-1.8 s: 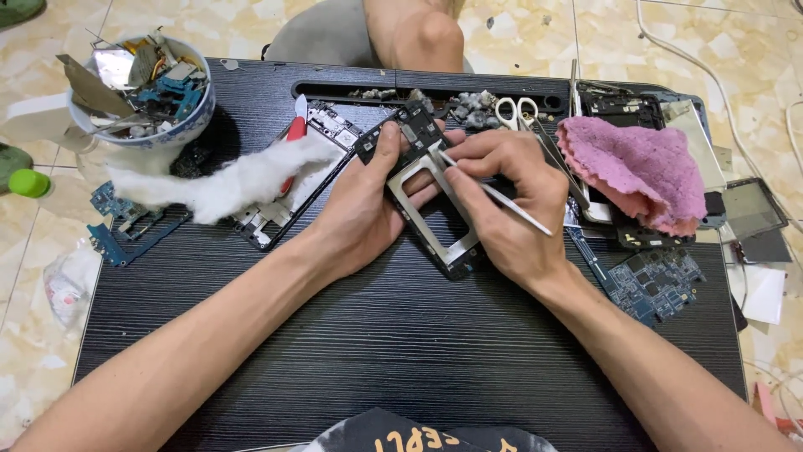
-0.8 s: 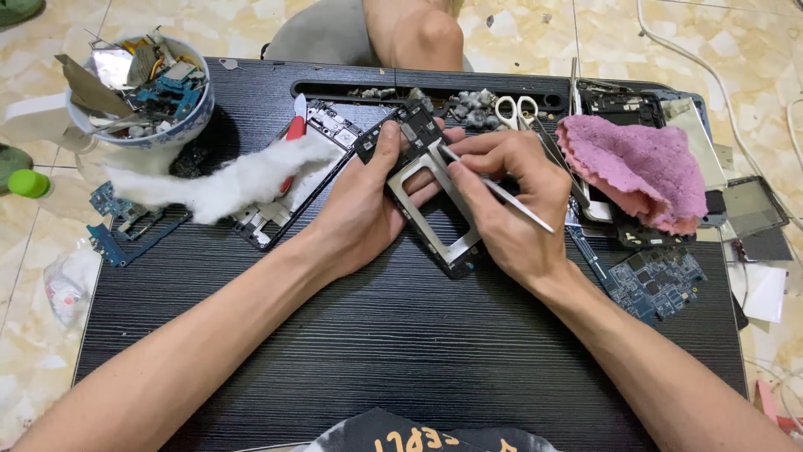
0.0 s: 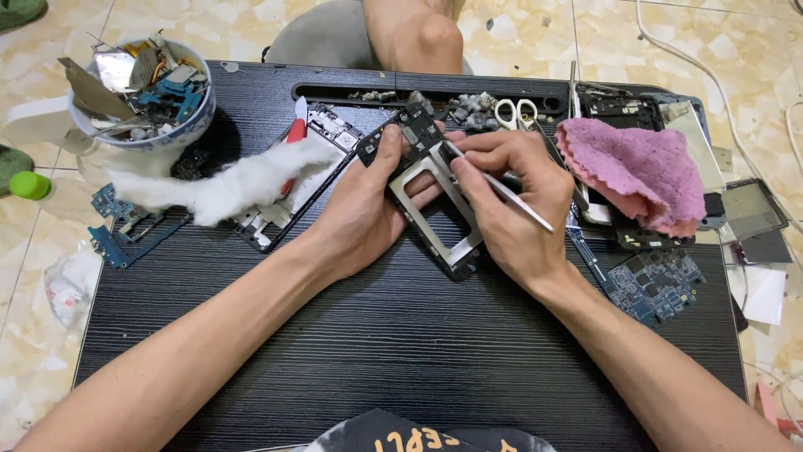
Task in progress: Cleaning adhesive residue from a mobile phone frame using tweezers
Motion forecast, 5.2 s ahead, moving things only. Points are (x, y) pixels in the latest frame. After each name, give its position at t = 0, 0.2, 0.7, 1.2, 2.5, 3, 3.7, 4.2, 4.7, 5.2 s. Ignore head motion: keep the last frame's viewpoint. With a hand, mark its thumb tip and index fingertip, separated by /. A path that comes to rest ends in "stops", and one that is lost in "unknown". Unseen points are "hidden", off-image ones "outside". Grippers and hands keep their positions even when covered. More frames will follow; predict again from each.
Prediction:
right hand: (457, 168)/(466, 171) (450, 173)/(465, 179) (454, 170)/(466, 177) (460, 168)/(468, 172) (453, 174)/(468, 179) (460, 168)/(469, 172) (446, 175)/(461, 180) (445, 178)/(459, 181) (450, 174)/(464, 178) (453, 171)/(467, 178)

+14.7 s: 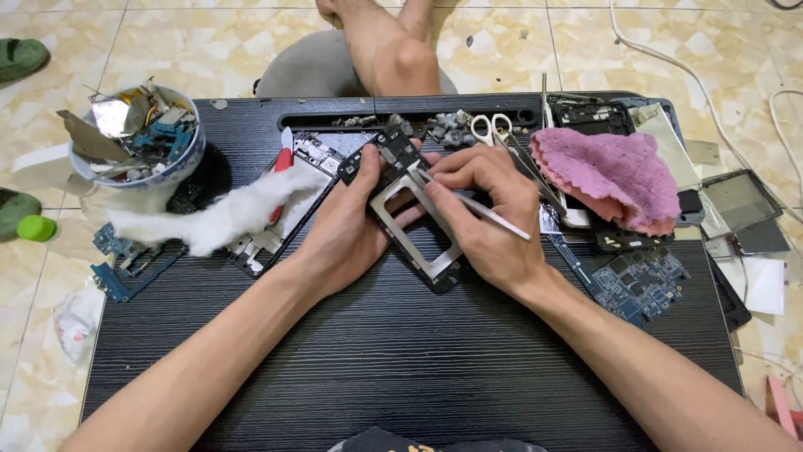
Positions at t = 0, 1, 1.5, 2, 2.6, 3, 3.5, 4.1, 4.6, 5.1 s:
black and silver phone frame with rectangular opening: (406, 212) (406, 214) (407, 216) (404, 215) (405, 213) (402, 216) (402, 215) (402, 213) (396, 210) (377, 210)
silver metal tweezers: (474, 205) (469, 219) (470, 211) (466, 212) (473, 208) (463, 217) (465, 214) (459, 220) (467, 211) (449, 196)
left hand: (367, 144)/(419, 148) (397, 168)/(420, 149) (407, 188)/(424, 148) (402, 187)/(420, 145) (399, 183)/(420, 145) (398, 185)/(417, 147) (399, 183)/(418, 149) (399, 179)/(420, 153) (392, 172)/(414, 141) (364, 167)/(391, 148)
right hand: (430, 193)/(440, 199) (428, 198)/(437, 183) (432, 189)/(446, 195) (429, 194)/(444, 200) (432, 193)/(449, 205) (427, 200)/(443, 206) (430, 194)/(445, 206) (423, 202)/(438, 208) (424, 194)/(432, 183) (463, 225)/(397, 175)

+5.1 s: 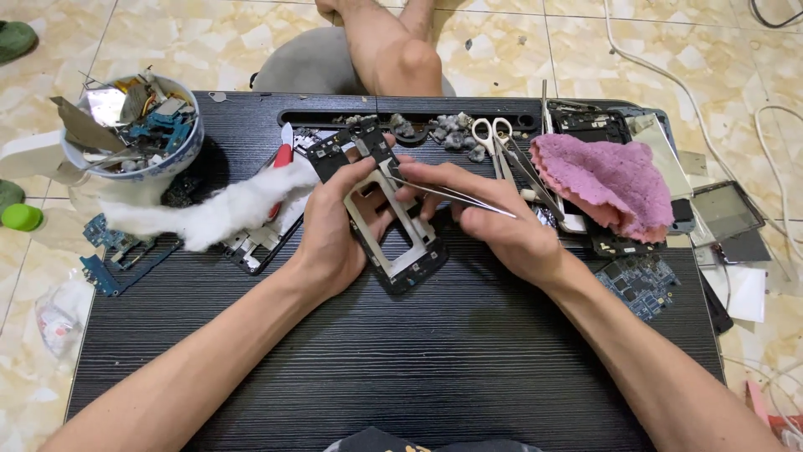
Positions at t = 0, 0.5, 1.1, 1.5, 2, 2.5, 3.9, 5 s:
silver metal tweezers: (453, 195) (426, 195) (422, 165) (424, 163) (421, 164) (421, 164) (424, 173) (422, 172)
left hand: (366, 163)/(393, 145) (359, 161)/(386, 141) (372, 153)/(413, 151) (381, 155)/(408, 153) (385, 156)/(414, 149) (373, 168)/(419, 142) (384, 160)/(421, 164) (378, 159)/(420, 160)
right hand: (467, 223)/(401, 173) (432, 210)/(413, 171) (442, 176)/(424, 154) (448, 174)/(423, 153) (451, 175)/(424, 152) (451, 177)/(426, 157) (450, 176)/(427, 165) (440, 174)/(423, 171)

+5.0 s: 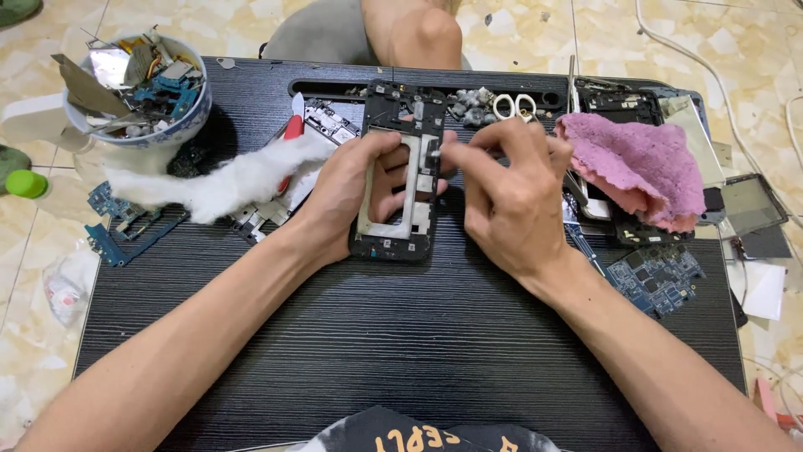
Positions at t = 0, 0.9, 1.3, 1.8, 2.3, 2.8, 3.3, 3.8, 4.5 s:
silver metal tweezers: (440, 152) (487, 162) (499, 150) (500, 154) (494, 154) (486, 158) (484, 159) (486, 158) (492, 152)
right hand: (459, 155)/(441, 150) (461, 168)/(439, 153) (471, 154)/(451, 135) (472, 159)/(450, 141) (466, 158)/(445, 143) (454, 162)/(440, 147) (454, 164)/(436, 150) (456, 166)/(438, 150) (464, 160)/(446, 136)

